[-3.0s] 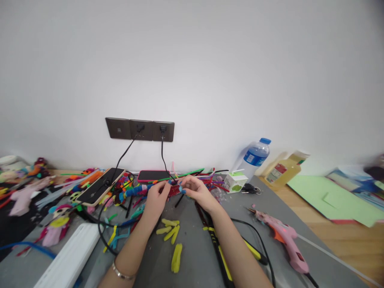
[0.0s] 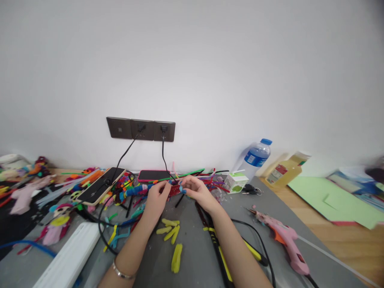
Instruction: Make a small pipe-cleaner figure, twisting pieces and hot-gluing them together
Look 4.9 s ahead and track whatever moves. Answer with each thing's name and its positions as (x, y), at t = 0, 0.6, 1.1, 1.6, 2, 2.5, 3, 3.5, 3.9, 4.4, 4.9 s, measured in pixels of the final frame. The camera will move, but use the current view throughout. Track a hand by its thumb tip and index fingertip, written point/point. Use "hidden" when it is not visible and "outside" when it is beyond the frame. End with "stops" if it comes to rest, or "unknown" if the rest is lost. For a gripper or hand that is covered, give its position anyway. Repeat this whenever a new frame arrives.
dark red pipe-cleaner roll with light blue end: (176, 190) (175, 190) (164, 184) (175, 182) (169, 182) (160, 176) (166, 175) (154, 169) (163, 173) (187, 203) (186, 204)
left hand: (170, 182)/(173, 190) (170, 182)/(172, 188) (169, 182)/(162, 180) (178, 187)/(173, 171) (165, 175)/(165, 177) (158, 172)/(162, 176) (172, 183)/(169, 172) (161, 175)/(156, 167) (169, 181)/(164, 173) (188, 213)/(186, 203) (188, 212)/(188, 205)
right hand: (182, 190)/(182, 185) (183, 190)/(183, 185) (200, 172)/(195, 171) (196, 173)/(201, 178) (204, 169)/(202, 179) (207, 169)/(205, 175) (206, 168)/(203, 178) (202, 169)/(199, 177) (218, 168)/(212, 174) (233, 169)/(225, 176) (227, 168)/(220, 176)

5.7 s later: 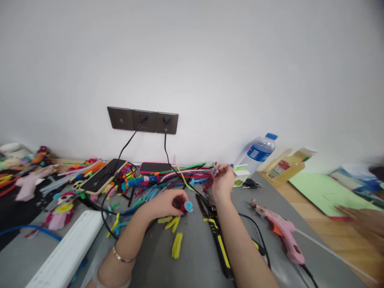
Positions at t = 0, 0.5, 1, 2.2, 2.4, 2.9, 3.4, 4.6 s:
light blue twisted pipe-cleaner piece: hidden hidden (192, 174) (183, 178) (182, 178) (181, 182) (190, 187) (195, 193)
left hand: (180, 215)/(186, 207) (182, 211)/(185, 205) (184, 210)/(186, 202) (185, 185)/(183, 184) (185, 184)/(183, 185) (183, 181)/(183, 180) (184, 189)/(186, 190) (192, 194)/(191, 200)
right hand: (229, 163)/(221, 170) (195, 172)/(195, 181) (197, 175)/(192, 171) (185, 181)/(194, 188) (186, 181)/(191, 189) (186, 181)/(195, 187) (189, 174)/(194, 184) (192, 172)/(193, 175)

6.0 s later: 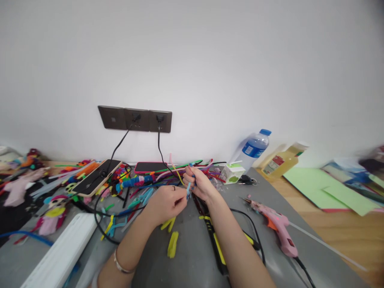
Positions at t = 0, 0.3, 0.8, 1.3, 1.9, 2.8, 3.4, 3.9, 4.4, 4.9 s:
left hand: (183, 197)/(180, 207) (182, 197)/(181, 205) (188, 196)/(188, 200) (186, 196)/(183, 205) (188, 192)/(184, 203) (189, 196)/(181, 203) (182, 179)/(180, 190) (186, 193)/(177, 200) (184, 190)/(178, 199) (186, 191)/(182, 198)
right hand: (188, 164)/(193, 176) (194, 165)/(195, 178) (190, 166)/(193, 178) (191, 162)/(195, 178) (193, 160)/(199, 176) (188, 161)/(195, 175) (196, 162)/(197, 171) (182, 167)/(190, 179) (191, 164)/(194, 176) (188, 168)/(189, 179)

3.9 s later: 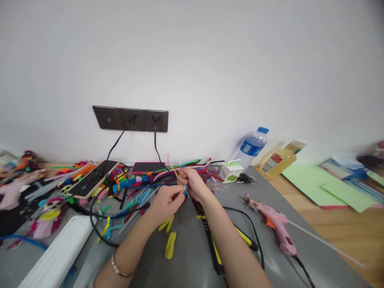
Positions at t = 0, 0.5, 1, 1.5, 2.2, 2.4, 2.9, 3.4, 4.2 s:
light blue twisted pipe-cleaner piece: (185, 192) (184, 185) (186, 189) (192, 191) (186, 185) (178, 183) (184, 193) (194, 200) (190, 168)
left hand: (183, 193)/(174, 200) (181, 190)/(175, 199) (183, 191)/(180, 198) (188, 197)/(188, 202) (181, 193)/(176, 199) (180, 191)/(175, 197) (184, 194)/(180, 204) (177, 180)/(175, 182) (180, 183)/(177, 185)
right hand: (179, 167)/(187, 178) (188, 163)/(191, 176) (185, 167)/(186, 179) (191, 163)/(190, 172) (188, 163)/(191, 173) (187, 165)/(188, 165) (180, 174)/(179, 172) (175, 188)/(177, 191) (189, 164)/(188, 168)

